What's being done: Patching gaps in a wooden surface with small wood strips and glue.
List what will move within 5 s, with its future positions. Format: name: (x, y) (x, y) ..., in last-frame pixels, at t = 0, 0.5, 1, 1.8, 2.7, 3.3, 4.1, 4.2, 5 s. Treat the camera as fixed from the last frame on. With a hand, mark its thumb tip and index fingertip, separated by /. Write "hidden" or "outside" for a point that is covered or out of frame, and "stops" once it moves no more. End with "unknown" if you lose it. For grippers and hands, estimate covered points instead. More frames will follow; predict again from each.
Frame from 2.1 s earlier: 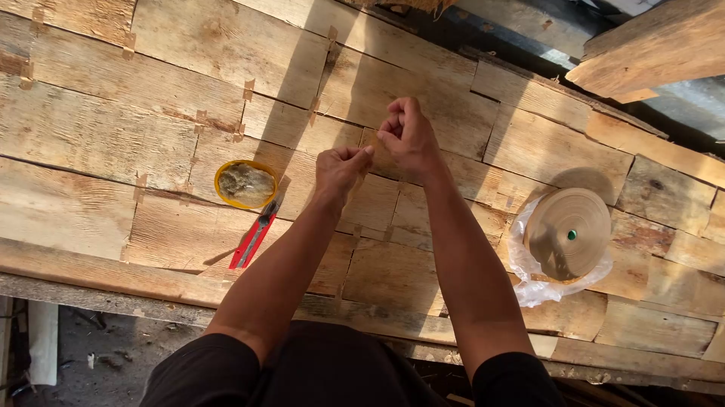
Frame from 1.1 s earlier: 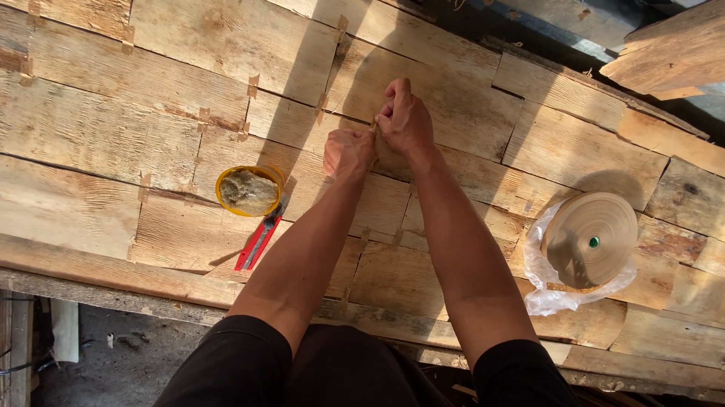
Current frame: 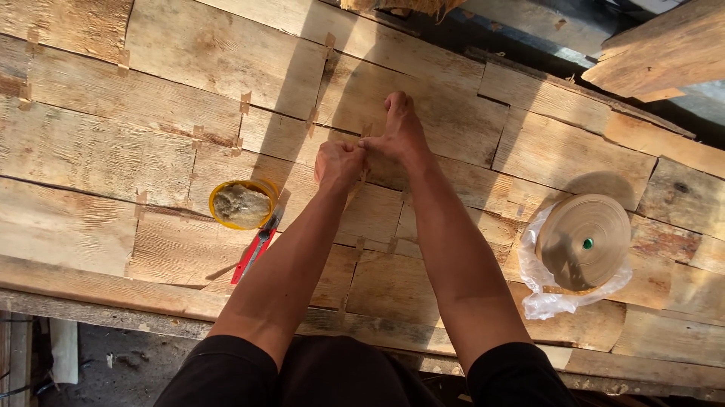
brown perforated paper tape strip: (364, 147) (364, 159) (353, 269) hidden outside outside outside outside outside
orange-brown wood veneer piece: (569, 323) (569, 323) (569, 323) (569, 323) (542, 307) (534, 302) (529, 301) (529, 301) (517, 304)
pale wood veneer piece with dark knot: (671, 335) (671, 335) (671, 335) (671, 335) (671, 335) (671, 335) (671, 335) (671, 335) (706, 356)
left hand: (363, 146)/(362, 161) (370, 158)/(367, 164) (351, 293)/(352, 290) (225, 401)/(230, 381) outside outside outside outside outside
right hand: (361, 143)/(389, 104) (357, 148)/(383, 106) (392, 83)/(381, 82) (406, 230)/(409, 227) (580, 314)/(631, 330) (564, 308)/(620, 321) (564, 309)/(613, 322) (572, 311)/(616, 324) (618, 335)/(627, 338)

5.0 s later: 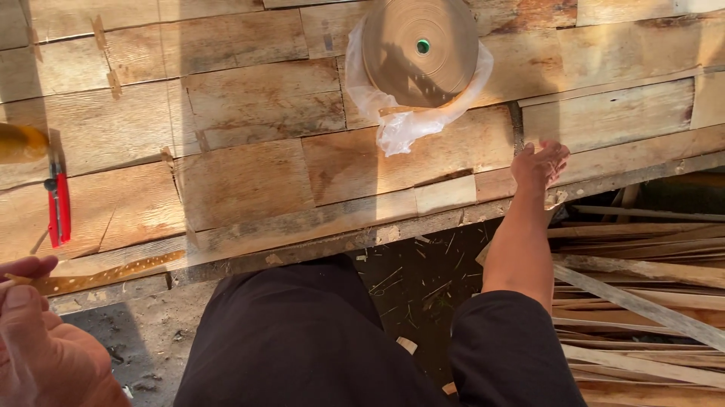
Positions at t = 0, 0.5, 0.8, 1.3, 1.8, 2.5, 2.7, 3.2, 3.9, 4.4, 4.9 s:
brown perforated paper tape strip: (102, 275) (115, 265) (100, 271) (12, 287) outside outside outside outside outside outside outside
orange-brown wood veneer piece: (410, 156) (410, 156) (410, 156) (398, 159) (398, 159) (398, 160) (396, 161) (394, 157) (398, 159) (402, 158) (401, 152)
pale wood veneer piece with dark knot: (607, 116) (599, 122) (546, 134) stops
left hand: (30, 306)/(50, 289) (56, 290)/(69, 284) (19, 298)/(26, 292) outside outside outside outside outside outside outside outside
right hand: (530, 145)/(542, 145) (523, 153)/(525, 153) (508, 151)/(522, 144) (284, 202)/(287, 160) (282, 178)/(284, 137) (283, 176)/(283, 137) (283, 178)/(284, 140) (299, 197)/(310, 162) (306, 203)/(328, 162) (289, 159)/(302, 117) (284, 154)/(292, 110)

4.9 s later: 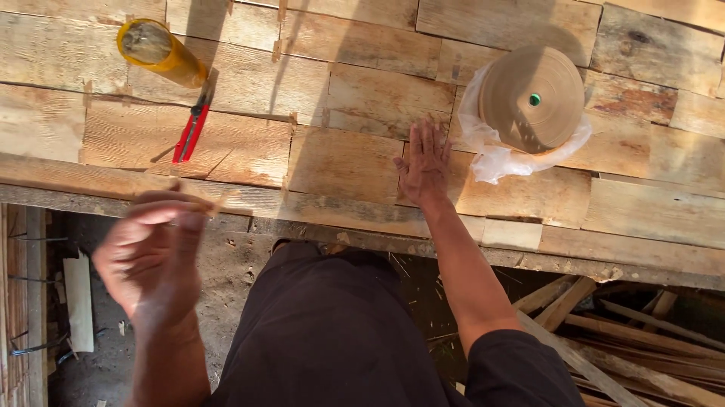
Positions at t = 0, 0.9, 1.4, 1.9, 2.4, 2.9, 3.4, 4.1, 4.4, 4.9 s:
brown perforated paper tape strip: (210, 205) (394, 207) (354, 204) (383, 221) (410, 184) (403, 169) stops
left hand: (199, 209)/(188, 213) (397, 213)/(398, 205) (408, 224)/(396, 166) (411, 244)/(401, 183) (416, 182)/(417, 190) (402, 146)/(402, 155) stops
right hand: (394, 158)/(414, 123) (400, 210)/(406, 204) (406, 214)/(411, 208) (417, 241)/(426, 243) (423, 156)/(431, 156) (402, 130)/(406, 128) (402, 129)/(407, 128) (402, 131)/(408, 130) (405, 132)/(422, 120) (400, 123)/(422, 118)

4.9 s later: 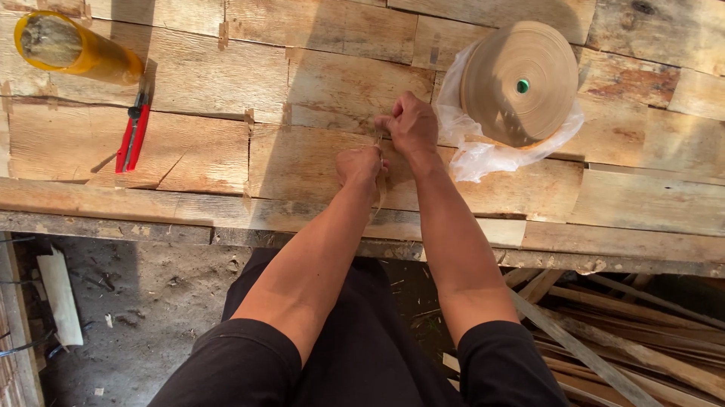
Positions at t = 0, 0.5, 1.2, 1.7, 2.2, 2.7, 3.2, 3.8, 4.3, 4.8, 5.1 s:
brown perforated paper tape strip: (379, 172) (378, 180) (372, 155) (302, 206) (212, 216) (197, 231) (271, 230) (238, 248) (134, 247) (143, 271) (255, 283)
left hand: (378, 148)/(378, 158) (376, 147)/(377, 163) (380, 156)/(374, 163) (251, 184)/(266, 189) (102, 243)/(138, 236) (101, 252)/(134, 246) (242, 209)/(244, 205) (202, 226)/(203, 221) (83, 239)/(84, 237) (114, 256)/(120, 254) (255, 279)/(256, 277)
right hand: (375, 120)/(399, 115) (374, 147)/(394, 119) (372, 139)/(391, 107) (396, 73)/(381, 85) (433, 60)/(399, 68) (411, 66)/(386, 73) (386, 171)/(391, 166) (350, 203)/(372, 163) (347, 220)/(365, 181) (347, 234)/(364, 198) (351, 244)/(361, 216)

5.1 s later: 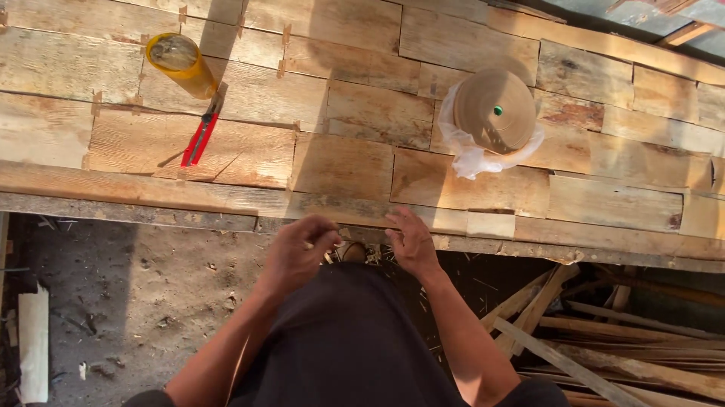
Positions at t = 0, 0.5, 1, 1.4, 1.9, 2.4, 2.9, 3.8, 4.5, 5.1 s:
brown perforated paper tape strip: (334, 240) (415, 238) (417, 229) (413, 227) (407, 242) (406, 237) (392, 209) (396, 207) (398, 203) (390, 209)
left hand: (335, 236)/(335, 236) (412, 238)/(414, 232) (419, 236)/(420, 220) (413, 239)/(400, 180) (405, 249)/(395, 196) (406, 244)/(404, 242) (394, 200)/(394, 217) (395, 203)/(395, 210) (398, 207)/(398, 216) (392, 208)/(388, 214)
right hand: (388, 233)/(393, 211) (418, 235)/(414, 227) (420, 235)/(430, 208) (415, 236)/(427, 209) (414, 245)/(417, 244) (416, 235)/(417, 236) (393, 198)/(396, 197) (394, 196)/(398, 195) (393, 190)/(408, 186) (392, 207)/(406, 181)

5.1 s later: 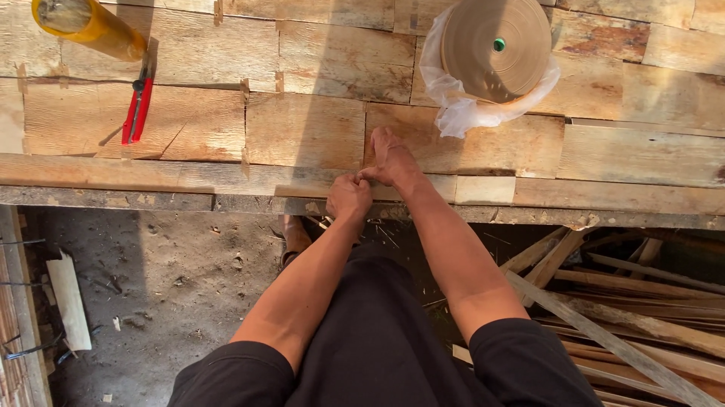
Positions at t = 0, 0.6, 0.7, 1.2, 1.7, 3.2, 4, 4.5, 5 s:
brown perforated paper tape strip: (360, 179) (323, 216) (307, 221) (193, 239) (132, 204) (223, 128) (254, 119) (283, 90) (332, 35)
left hand: (362, 177)/(360, 184) (320, 201)/(319, 197) (283, 213)/(286, 206) (133, 239)/(126, 242) (98, 225)/(98, 222) (221, 137)/(221, 129) (255, 122)/(228, 66) (284, 91)/(281, 57) (332, 54)/(333, 53)
right hand: (361, 177)/(376, 146) (357, 152)/(369, 137) (377, 121)/(371, 131) (415, 109)/(387, 118) (395, 123)/(377, 132) (229, 132)/(232, 126) (247, 114)/(249, 110) (282, 92)/(284, 82) (333, 19)/(339, 17)

